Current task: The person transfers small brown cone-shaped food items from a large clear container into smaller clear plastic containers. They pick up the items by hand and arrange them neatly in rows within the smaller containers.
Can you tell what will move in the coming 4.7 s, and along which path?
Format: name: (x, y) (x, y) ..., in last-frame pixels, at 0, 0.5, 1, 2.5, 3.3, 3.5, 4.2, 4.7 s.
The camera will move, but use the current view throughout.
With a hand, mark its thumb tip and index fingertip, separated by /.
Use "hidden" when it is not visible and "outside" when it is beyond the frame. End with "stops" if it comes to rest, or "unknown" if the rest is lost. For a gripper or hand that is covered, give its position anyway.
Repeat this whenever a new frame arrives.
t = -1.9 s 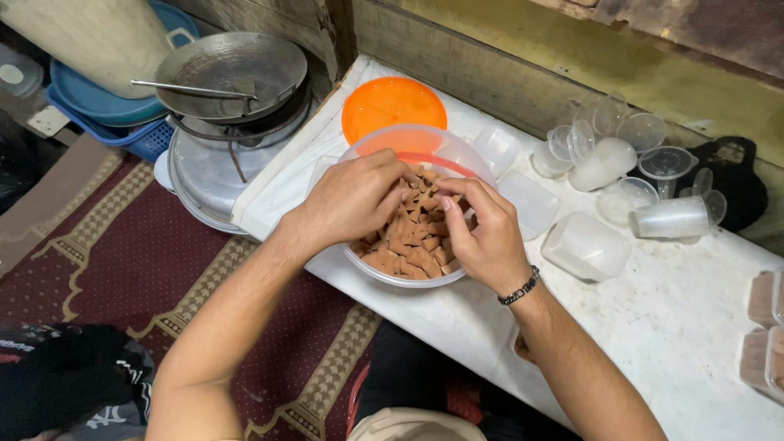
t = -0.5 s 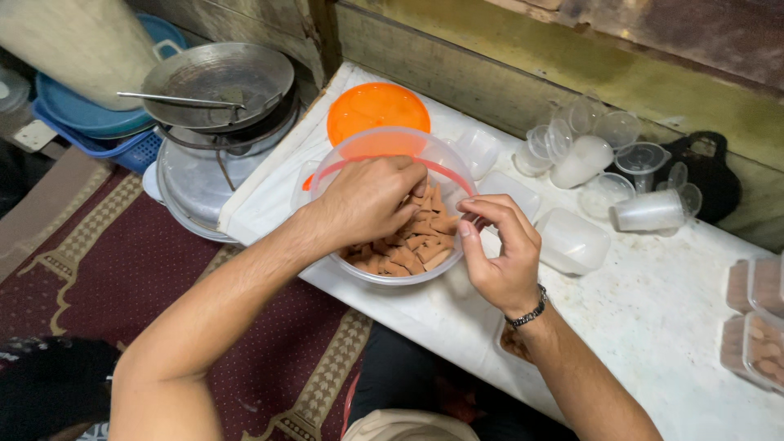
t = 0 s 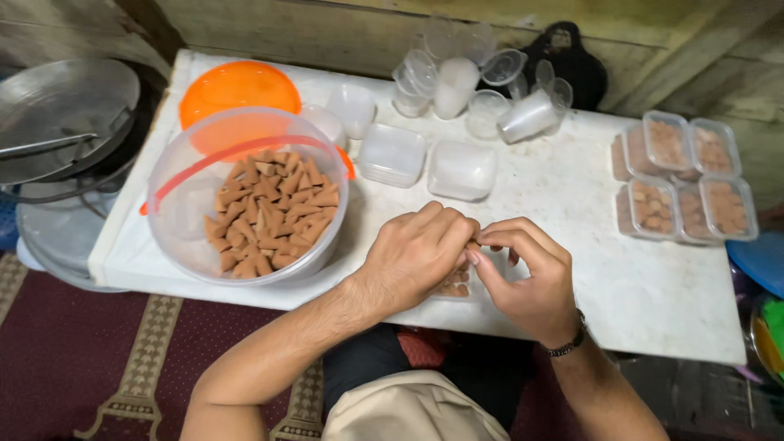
left hand: (474, 245)/(462, 241) (469, 249)/(461, 222) (436, 248)/(431, 226) (433, 248)/(432, 226) (434, 249)/(433, 227) (435, 249)/(432, 227) (317, 261)/(312, 224) (273, 196)/(263, 185)
right hand: (472, 248)/(479, 242) (495, 244)/(496, 243) (482, 262)/(480, 259) (475, 266)/(478, 261) (474, 266)/(478, 262) (476, 267)/(479, 262) (335, 198)/(322, 192) (311, 189)/(302, 180)

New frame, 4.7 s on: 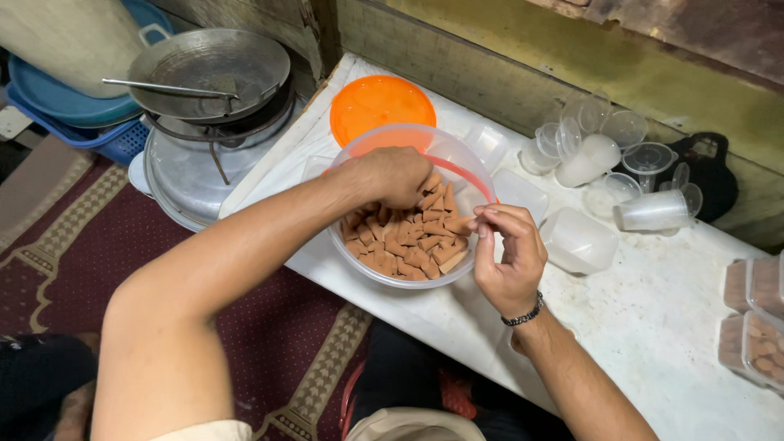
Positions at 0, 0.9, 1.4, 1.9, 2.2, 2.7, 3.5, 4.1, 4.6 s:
brown cone-shaped snack: hidden (547, 289) (620, 358) (590, 352) (576, 349) (572, 349) stops
left hand: (420, 208)/(412, 195) (543, 306)/(547, 288) (606, 363)/(634, 332) (535, 310)/(539, 286) (534, 309)/(537, 287) (534, 310)/(537, 287) (535, 311)/(538, 289) (535, 313)/(538, 289) (532, 311)/(537, 310)
right hand: (486, 221)/(486, 211) (570, 302)/(566, 290) (637, 369)/(638, 361) (585, 358)/(587, 354) (573, 357)/(576, 356) (567, 357)/(571, 358) stops

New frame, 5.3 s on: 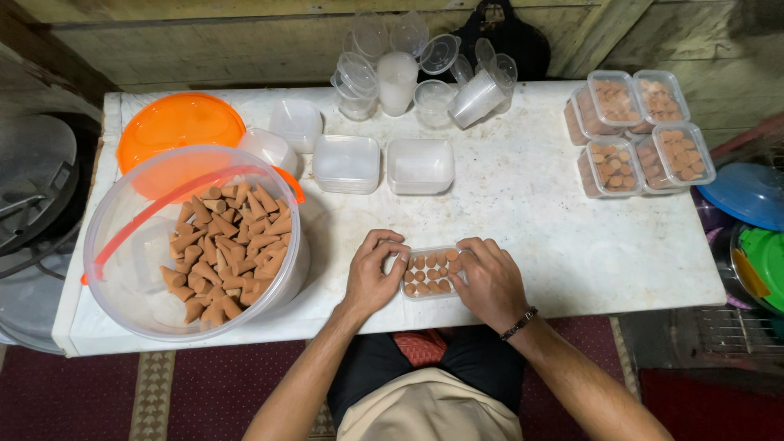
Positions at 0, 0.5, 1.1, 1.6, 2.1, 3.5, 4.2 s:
brown cone-shaped snack: hidden hidden hidden hidden hidden (475, 272) (455, 273)
left hand: (406, 255)/(408, 252) (405, 256)/(405, 244) (254, 330)/(255, 305) (181, 248)/(177, 245) (190, 246)/(197, 233) (417, 256)/(417, 235) (402, 257)/(400, 237)
right hand: (456, 276)/(459, 272) (457, 277)/(462, 266) (275, 255)/(269, 253) (237, 246)/(230, 242) (239, 246)/(232, 242) (490, 276)/(488, 268) (457, 289)/(459, 287)

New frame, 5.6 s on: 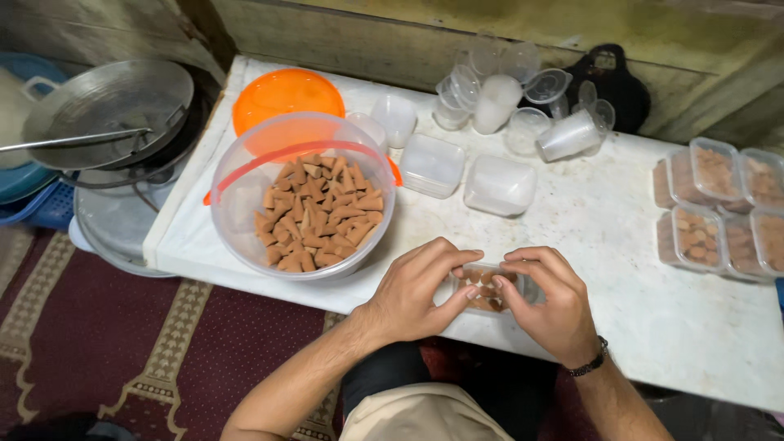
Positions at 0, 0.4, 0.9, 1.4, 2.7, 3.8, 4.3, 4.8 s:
brown cone-shaped snack: hidden hidden hidden hidden (535, 297) (505, 290) (506, 289) hidden
left hand: (476, 285)/(482, 256) (380, 261)/(379, 228) (290, 215)/(292, 201) (274, 218)/(283, 213) (528, 308)/(521, 312) (475, 272)/(475, 252) stops
right hand: (497, 276)/(501, 269) (400, 223)/(400, 211) (340, 198)/(327, 192) (336, 204)/(328, 197) (536, 295)/(520, 294) (509, 292)/(513, 295) (514, 292)/(516, 292) (512, 282)/(515, 275)

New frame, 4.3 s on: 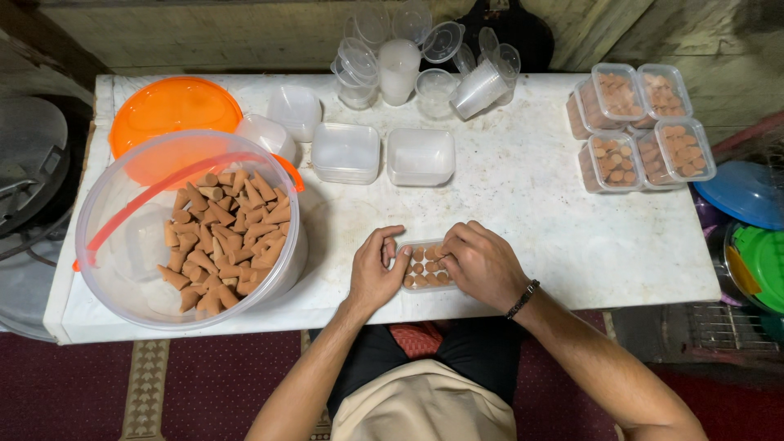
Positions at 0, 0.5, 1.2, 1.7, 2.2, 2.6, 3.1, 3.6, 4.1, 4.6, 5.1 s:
light brown cone-shaped snack: hidden hidden hidden hidden hidden hidden hidden (372, 251) (467, 248) (449, 267) (446, 266)
left hand: (407, 249)/(403, 231) (399, 258)/(393, 237) (138, 249)/(132, 224) (186, 245)/(190, 234) (198, 252)/(197, 241) (208, 248)/(200, 239) (182, 247)/(166, 236) (360, 264)/(349, 266) (445, 260)/(439, 255) (401, 241)/(398, 229) (401, 243)/(400, 230)
right hand: (448, 258)/(450, 258) (438, 252)/(438, 244) (233, 234)/(217, 227) (204, 230)/(185, 219) (205, 231)/(186, 223) (206, 231)/(185, 222) (217, 225)/(199, 210) (405, 259)/(391, 228) (484, 259)/(478, 234) (459, 273)/(453, 262) (453, 276)/(450, 265)

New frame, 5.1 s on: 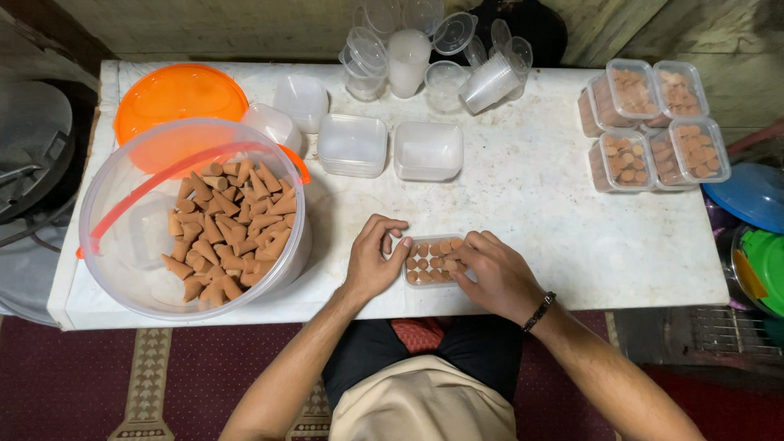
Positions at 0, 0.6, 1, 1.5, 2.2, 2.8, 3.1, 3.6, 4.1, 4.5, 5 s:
left hand: (407, 239)/(405, 226) (408, 240)/(407, 227) (408, 240)/(407, 227) (409, 241)/(407, 226) (405, 242)/(403, 228) (243, 284)/(239, 261) (141, 242)/(148, 225) (193, 235)/(196, 226) (195, 224)/(212, 205) (201, 222)/(213, 203) (215, 241)/(212, 234)
right hand: (458, 273)/(455, 263) (453, 274)/(451, 259) (455, 272)/(454, 262) (449, 272)/(454, 260) (453, 262)/(456, 250) (289, 219)/(277, 209) (181, 214)/(157, 210) (202, 220)/(184, 211) (203, 221)/(190, 213) (202, 220)/(188, 212) (275, 201)/(268, 192)

